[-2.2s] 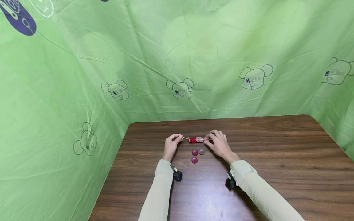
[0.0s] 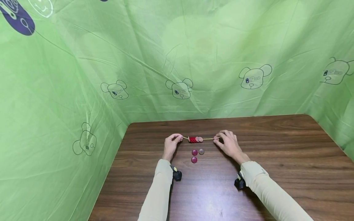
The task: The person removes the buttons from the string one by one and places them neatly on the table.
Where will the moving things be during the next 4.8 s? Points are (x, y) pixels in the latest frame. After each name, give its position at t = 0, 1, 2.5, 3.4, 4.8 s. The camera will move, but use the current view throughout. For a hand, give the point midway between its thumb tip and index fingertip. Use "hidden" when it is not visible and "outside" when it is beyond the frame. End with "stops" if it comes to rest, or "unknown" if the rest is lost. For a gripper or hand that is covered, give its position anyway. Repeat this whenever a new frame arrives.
light pink button: (216, 139) (220, 138) (219, 138) (208, 146) (200, 157)
right hand: (215, 140) (219, 140) (218, 140) (206, 148) (199, 159)

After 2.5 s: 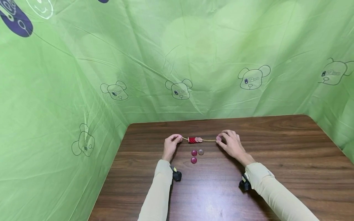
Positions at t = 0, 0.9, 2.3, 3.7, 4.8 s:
light pink button: (218, 139) (207, 147) (200, 158) stops
right hand: (217, 140) (206, 148) (199, 160) (200, 150) (200, 142)

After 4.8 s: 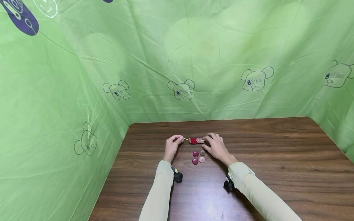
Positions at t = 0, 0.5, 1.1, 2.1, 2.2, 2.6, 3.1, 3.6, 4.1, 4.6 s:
light pink button: (202, 141) (202, 141) (203, 142) (209, 141) (210, 141) (212, 141) (215, 142) (218, 141) (221, 141) (223, 141)
right hand: (202, 143) (200, 142) (202, 143) (209, 143) (209, 143) (212, 142) (214, 142) (218, 143) (220, 142) (222, 142)

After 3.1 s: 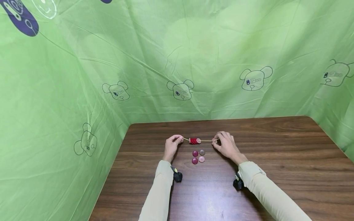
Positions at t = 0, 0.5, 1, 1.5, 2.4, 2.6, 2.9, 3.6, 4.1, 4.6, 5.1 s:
light pink button: (215, 141) (218, 140) (220, 141) (222, 141) (223, 139) (220, 141) (216, 143) (208, 150) stops
right hand: (214, 142) (217, 142) (219, 142) (222, 141) (222, 140) (219, 142) (215, 145) (208, 153) (208, 153) (206, 151) (202, 146)

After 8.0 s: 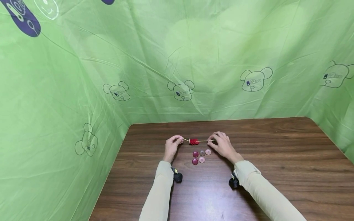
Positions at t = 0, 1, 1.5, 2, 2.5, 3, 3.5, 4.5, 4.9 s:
light pink button: (210, 141) (217, 139) (220, 140) (222, 140) (224, 141) (220, 145) (215, 151) (208, 157) (208, 158)
right hand: (209, 142) (216, 141) (219, 141) (221, 141) (223, 142) (219, 146) (215, 154) (207, 159) (207, 159)

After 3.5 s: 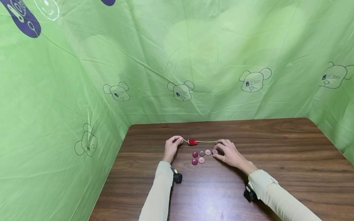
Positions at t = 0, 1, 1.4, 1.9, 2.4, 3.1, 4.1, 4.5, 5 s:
light pink button: (215, 152) (208, 157) stops
right hand: (214, 154) (207, 159) (206, 159) (205, 156) (201, 150) (197, 146) (194, 144) (193, 144) (196, 144)

